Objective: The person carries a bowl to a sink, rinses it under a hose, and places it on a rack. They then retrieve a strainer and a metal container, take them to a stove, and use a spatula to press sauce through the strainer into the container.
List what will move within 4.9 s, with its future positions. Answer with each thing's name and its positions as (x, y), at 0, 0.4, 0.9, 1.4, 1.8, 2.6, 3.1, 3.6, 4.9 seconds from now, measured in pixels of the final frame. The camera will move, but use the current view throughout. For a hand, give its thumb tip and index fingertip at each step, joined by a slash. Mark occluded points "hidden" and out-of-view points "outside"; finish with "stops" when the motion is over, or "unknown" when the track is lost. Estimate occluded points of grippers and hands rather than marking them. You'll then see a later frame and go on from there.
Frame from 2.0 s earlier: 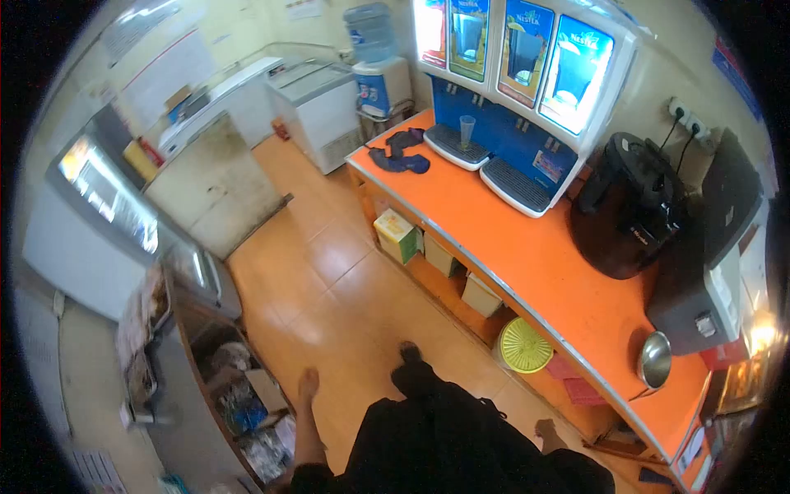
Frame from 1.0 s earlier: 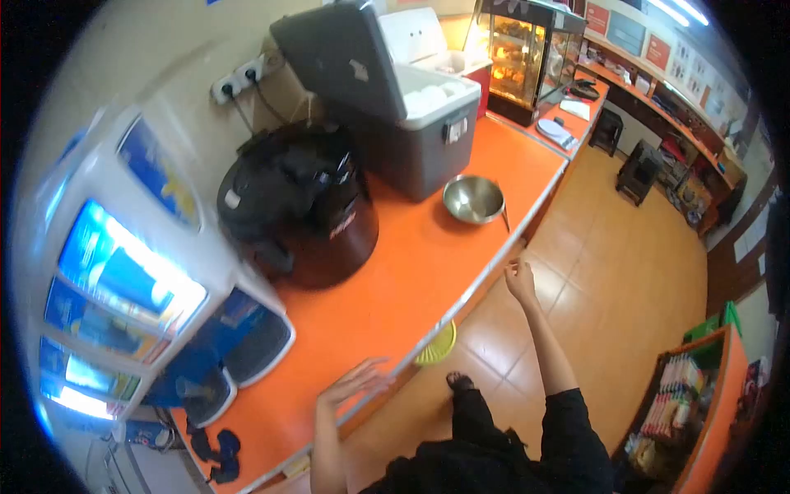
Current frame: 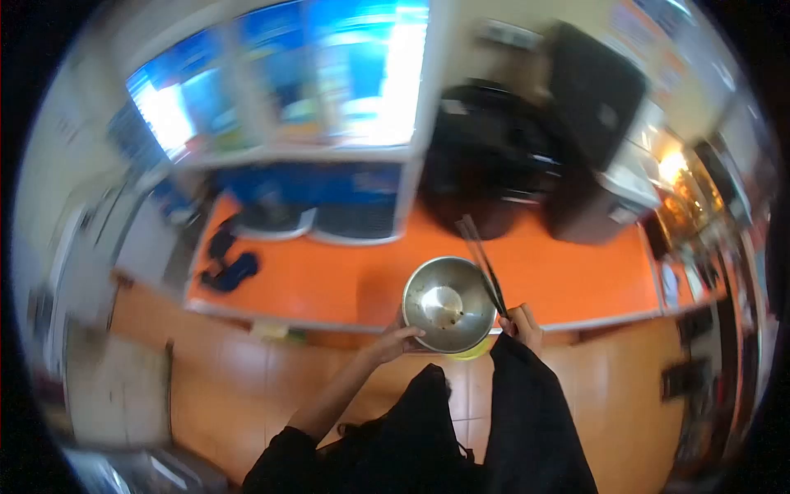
round steel bowl: (449, 305) (158, 354) (75, 318) (48, 286) (47, 308) hidden hidden hidden hidden
metal tongs: (486, 269) (171, 349) (77, 316) (56, 280) (56, 302) (48, 364) hidden hidden hidden
left hand: (422, 330)/(420, 309) (162, 381)/(159, 366) (80, 334)/(85, 331) (52, 297)/(56, 296) (53, 316)/(55, 318) (46, 367)/(48, 369) unknown
right hand: (502, 320)/(508, 319) (182, 353)/(183, 347) (78, 303)/(80, 298) (68, 238)/(72, 238) (47, 254)/(48, 260) unknown

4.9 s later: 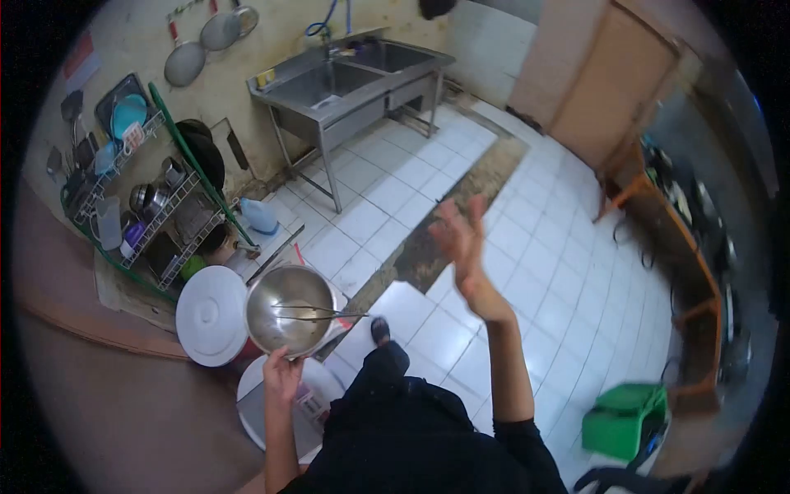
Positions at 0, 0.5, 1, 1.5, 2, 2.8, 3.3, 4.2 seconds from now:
round steel bowl: (290, 310) (344, 59) (329, 64) (347, 94) (351, 103) (360, 59) stops
metal tongs: (321, 314) (349, 92) (333, 86) (359, 116) (356, 123) hidden hidden hidden
left hand: (284, 347)/(290, 334) (328, 102)/(327, 102) (325, 91)/(313, 96) (344, 110)/(335, 114) (347, 112)/(342, 122) (350, 46)/(353, 46) (343, 45)/(346, 43) (338, 52)/(343, 49)
right hand: (479, 289)/(479, 205) (557, 113)/(549, 114) (394, 30)/(391, 30) (354, 44)/(351, 39) (347, 53)/(343, 48) (352, 40)/(349, 41) stops

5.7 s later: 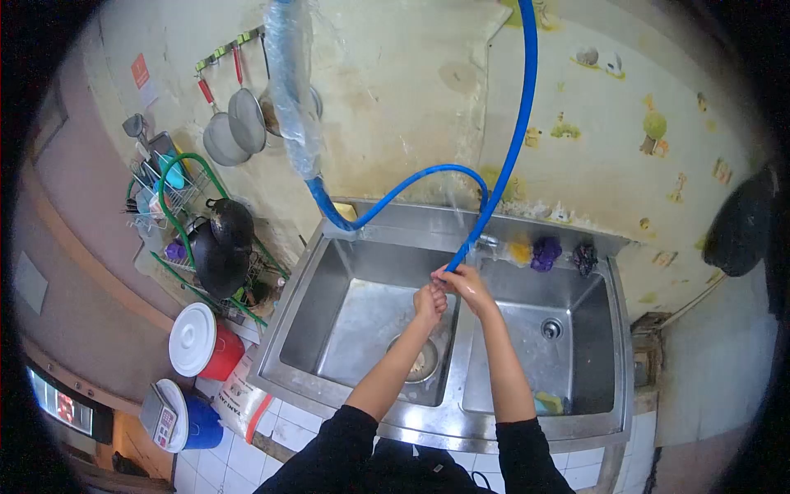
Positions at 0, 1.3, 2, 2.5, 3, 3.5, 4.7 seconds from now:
blue hose with plastic wrap: (294, 93) (291, 115) (296, 120) (296, 110) (311, 88) (312, 85) (321, 85)
left hand: (434, 287)/(433, 290) (432, 297)/(434, 298) (419, 292)/(421, 299) (425, 286)/(430, 294) (424, 290)/(425, 297) (424, 284)/(429, 289) (429, 310)/(423, 303)
right hand: (442, 272)/(437, 272) (437, 276)/(430, 280) (424, 285)/(420, 289) (424, 286)/(426, 283) (422, 285)/(424, 280) (421, 284)/(424, 282) (430, 282)/(433, 278)

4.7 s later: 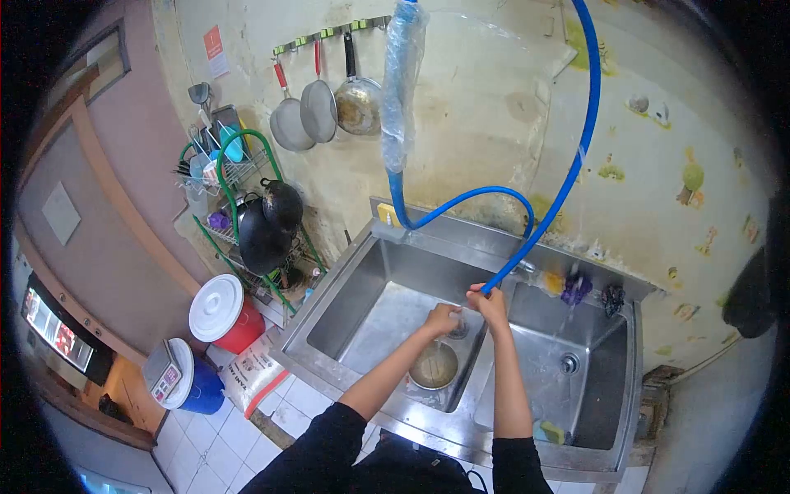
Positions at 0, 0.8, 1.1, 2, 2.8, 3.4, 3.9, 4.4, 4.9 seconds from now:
blue hose with plastic wrap: (399, 93) (420, 95) (411, 87) (418, 90) (394, 85) (392, 98) (395, 133) (408, 140) (408, 140)
left hand: (462, 319)/(456, 312) (369, 79)/(377, 77) (398, 9)/(410, 1) (396, 17)/(411, 22) (469, 161)/(447, 96) (429, 242)/(432, 200) (342, 300)/(349, 290) (354, 348)/(360, 344) (498, 300)/(502, 302)
right hand: (470, 291)/(472, 289) (484, 76)/(488, 68) (431, 14)/(436, 9) (446, 2)/(436, 2) (505, 98)/(486, 94) (383, 86)/(410, 83) (389, 105)/(384, 101) (469, 317)/(466, 319) (514, 290)/(513, 289)

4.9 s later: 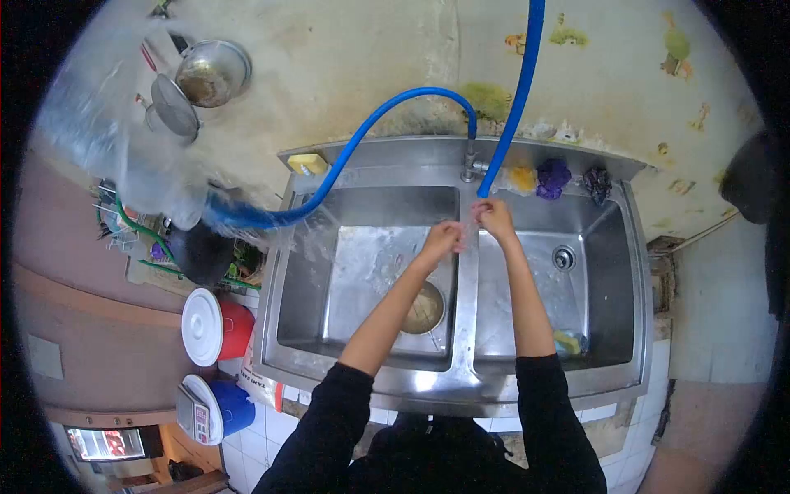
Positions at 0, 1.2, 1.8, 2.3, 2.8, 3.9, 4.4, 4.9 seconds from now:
rectangular steel container: hidden hidden (134, 273) (179, 229) (180, 229) (141, 318) (144, 315) (150, 326)
mesh strainer with red handle: (174, 107) (174, 107) (174, 107) (174, 107) (174, 107) (174, 107) (212, 83) (151, 159)
left hand: (459, 229)/(466, 229) (244, 389)/(234, 374) (243, 435)/(247, 433) (167, 271)/(168, 267) (195, 243)/(195, 241) (148, 332)/(155, 324) (159, 315)/(167, 309) (164, 319)/(172, 314)
right hand: (476, 209)/(476, 206) (491, 287)/(487, 276) (165, 289)/(165, 285) (193, 241)/(202, 238) (193, 240)/(196, 240) (141, 274)/(141, 264) (151, 61)/(166, 51) (89, 168)/(99, 154)

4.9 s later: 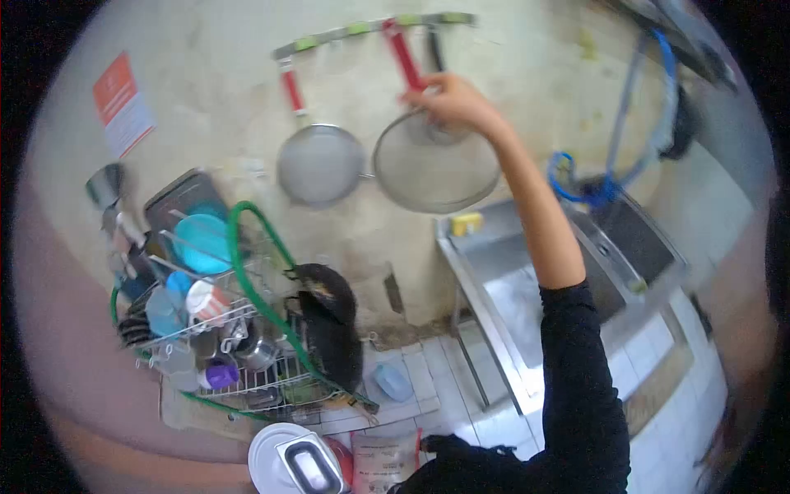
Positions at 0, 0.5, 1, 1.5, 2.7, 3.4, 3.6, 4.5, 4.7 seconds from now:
rectangular steel container: (312, 466) (513, 476) (682, 460) hidden hidden hidden hidden hidden hidden
mesh strainer with red handle: (437, 159) (634, 468) outside hidden hidden hidden hidden hidden hidden
left hand: (318, 452)/(327, 441) (503, 451)/(510, 449) (664, 447)/(663, 451) unknown
right hand: (411, 101)/(418, 99) (660, 473)/(655, 476) unknown

